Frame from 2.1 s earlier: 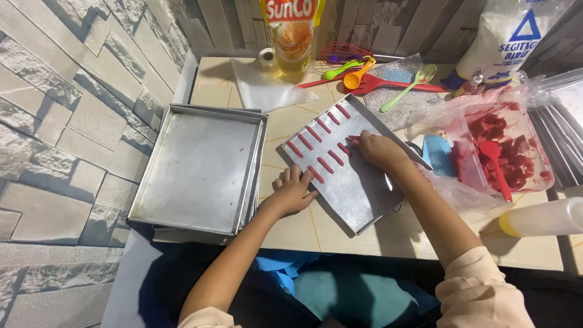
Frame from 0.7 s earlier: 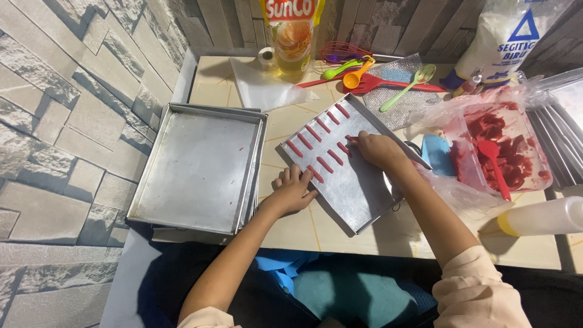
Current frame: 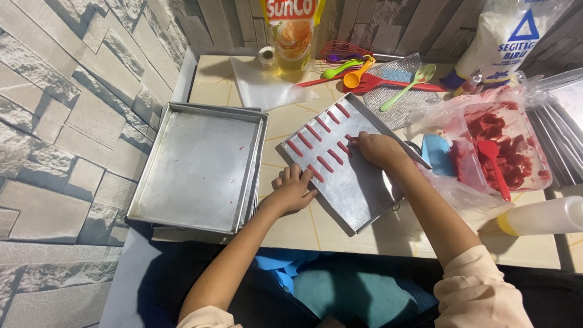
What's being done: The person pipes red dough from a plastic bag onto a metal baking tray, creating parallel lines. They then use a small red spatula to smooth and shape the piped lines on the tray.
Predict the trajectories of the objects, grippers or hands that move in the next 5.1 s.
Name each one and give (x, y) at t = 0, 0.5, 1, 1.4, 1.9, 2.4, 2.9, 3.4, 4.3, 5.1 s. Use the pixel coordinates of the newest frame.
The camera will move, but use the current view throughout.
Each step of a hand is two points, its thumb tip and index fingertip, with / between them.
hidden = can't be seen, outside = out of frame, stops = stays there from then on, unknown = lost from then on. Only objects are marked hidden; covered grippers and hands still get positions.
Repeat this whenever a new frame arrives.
right hand: (352, 141)/(365, 146) (351, 141)/(365, 148) (353, 141)/(365, 149) (354, 140)/(365, 148) (356, 142)/(366, 149) (359, 145)/(367, 151) (360, 147)/(367, 153) (363, 151)/(367, 153) (377, 136)/(382, 133) (377, 132)/(380, 133)

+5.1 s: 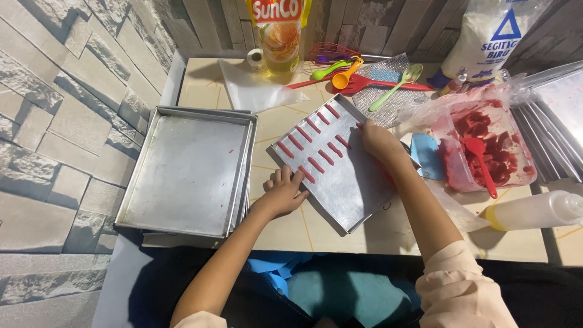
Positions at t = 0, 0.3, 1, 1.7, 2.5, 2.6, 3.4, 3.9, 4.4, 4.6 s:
right hand: (366, 132)/(369, 133) (362, 141)/(367, 140) (367, 136)/(374, 135) (374, 136)/(376, 141) (381, 136)/(369, 136) (379, 139)/(368, 135) (365, 134)/(368, 144) (359, 133)/(370, 134) (365, 135)/(366, 133) (357, 133)/(364, 134)

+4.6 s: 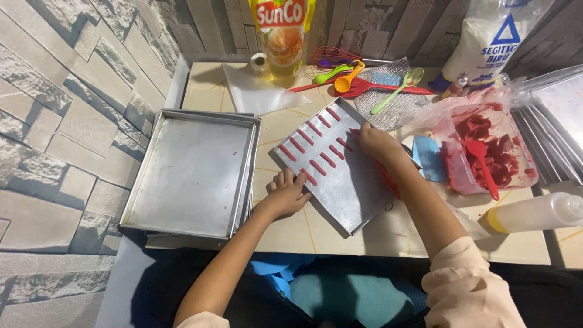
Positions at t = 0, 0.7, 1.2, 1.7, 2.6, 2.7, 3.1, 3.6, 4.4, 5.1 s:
plastic piping bag of red dough: (389, 180) (389, 181) (387, 181) (388, 181) (393, 184) (394, 185) (394, 186) (394, 187) (398, 196) (387, 197)
metal baking tray with red dough lines: (343, 165) (343, 165) (343, 165) (343, 165) (343, 165) (343, 165) (343, 165) (343, 165) (343, 165) (338, 151)
left hand: (311, 194)/(304, 185) (312, 194)/(304, 184) (311, 194)/(304, 184) (311, 195)/(304, 184) (310, 193)/(305, 183) (310, 194)/(305, 183) (311, 194)/(305, 184) (311, 194)/(305, 184) (312, 194)/(307, 184) (303, 179)/(295, 163)
right hand: (359, 136)/(366, 136) (348, 138)/(362, 141) (349, 137)/(361, 140) (353, 138)/(362, 141) (352, 141)/(364, 144) (354, 142)/(365, 145) (355, 141)/(367, 146) (360, 145)/(369, 148) (380, 177)/(388, 155) (419, 170)/(422, 158)

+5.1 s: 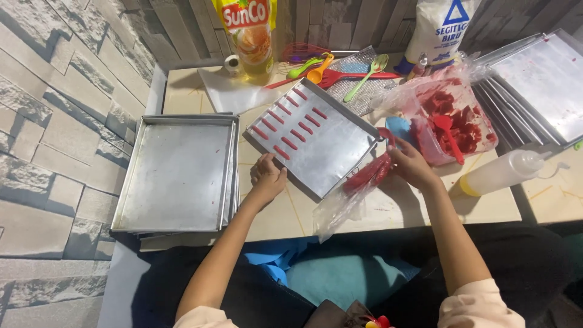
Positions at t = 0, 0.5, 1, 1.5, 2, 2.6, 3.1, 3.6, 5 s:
plastic piping bag of red dough: (364, 178) (346, 199) (352, 178) (362, 176) (365, 180) (368, 176) (366, 177) stops
metal baking tray with red dough lines: (314, 139) (293, 140) stops
blue plastic dough scraper: (400, 130) (400, 130) (400, 130) (400, 130) (400, 130) (401, 133) (390, 143) (406, 170) hidden
black-handled scissors: (369, 128) (369, 128) (367, 126) (373, 113) stops
left hand: (284, 169)/(275, 156) (278, 160)/(262, 144) (369, 212)/(368, 193) (370, 209)/(378, 194) (361, 213)/(365, 187) (361, 210)/(366, 185) (360, 210)/(363, 186) (359, 210)/(363, 185) (359, 209)/(362, 181)
right hand: (389, 148)/(392, 138) (355, 166)/(352, 154) (366, 152)/(354, 142) (368, 144)/(375, 119) (393, 175)/(387, 152) (382, 163)/(385, 137) (375, 152)/(389, 112) (395, 178)/(386, 133) (387, 164)/(380, 156)

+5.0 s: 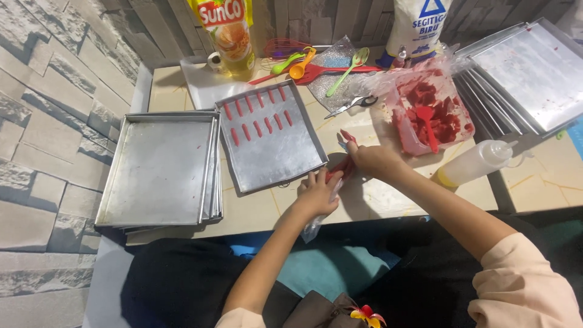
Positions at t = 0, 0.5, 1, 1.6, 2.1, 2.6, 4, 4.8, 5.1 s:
plastic piping bag of red dough: (341, 169) (337, 176) (341, 178) (335, 165) (336, 166) (339, 165) (339, 166) (326, 180) (323, 186)
metal baking tray with red dough lines: (271, 137) (271, 137) (271, 137) (271, 137) (271, 137) (271, 137) (278, 125) stops
blue plastic dough scraper: hidden (341, 153) (343, 147) (360, 130) (342, 137) (346, 131) (381, 161) stops
left hand: (337, 201)/(340, 173) (324, 199)/(325, 198) (330, 202)/(330, 204) (317, 196)/(316, 181) (322, 188)/(323, 188) (324, 193)/(325, 191) (279, 180)/(289, 174) (263, 167)/(260, 149) (270, 167)/(250, 144)
right hand: (362, 156)/(356, 148) (353, 162)/(348, 153) (351, 152)/(348, 146) (364, 131)/(354, 122) (347, 147)/(343, 138) (346, 137)/(344, 132) (345, 125)/(356, 121) (290, 151)/(297, 146) (278, 160)/(289, 157)

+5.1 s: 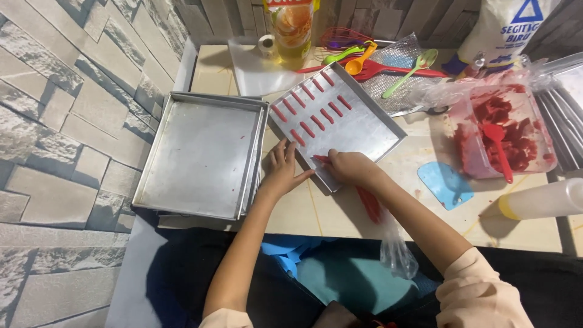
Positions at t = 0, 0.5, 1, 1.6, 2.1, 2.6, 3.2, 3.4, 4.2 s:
plastic piping bag of red dough: (369, 200) (369, 206) (368, 205) (371, 205) (372, 206) (374, 207) (377, 210) (377, 209) (382, 192)
right hand: (322, 166)/(334, 164) (317, 166)/(329, 165) (319, 166)/(331, 166) (317, 165)/(329, 166) (320, 168)/(331, 168) (323, 172)/(333, 171) (329, 180)/(337, 176) (330, 180)/(336, 177) (355, 155)/(361, 146)

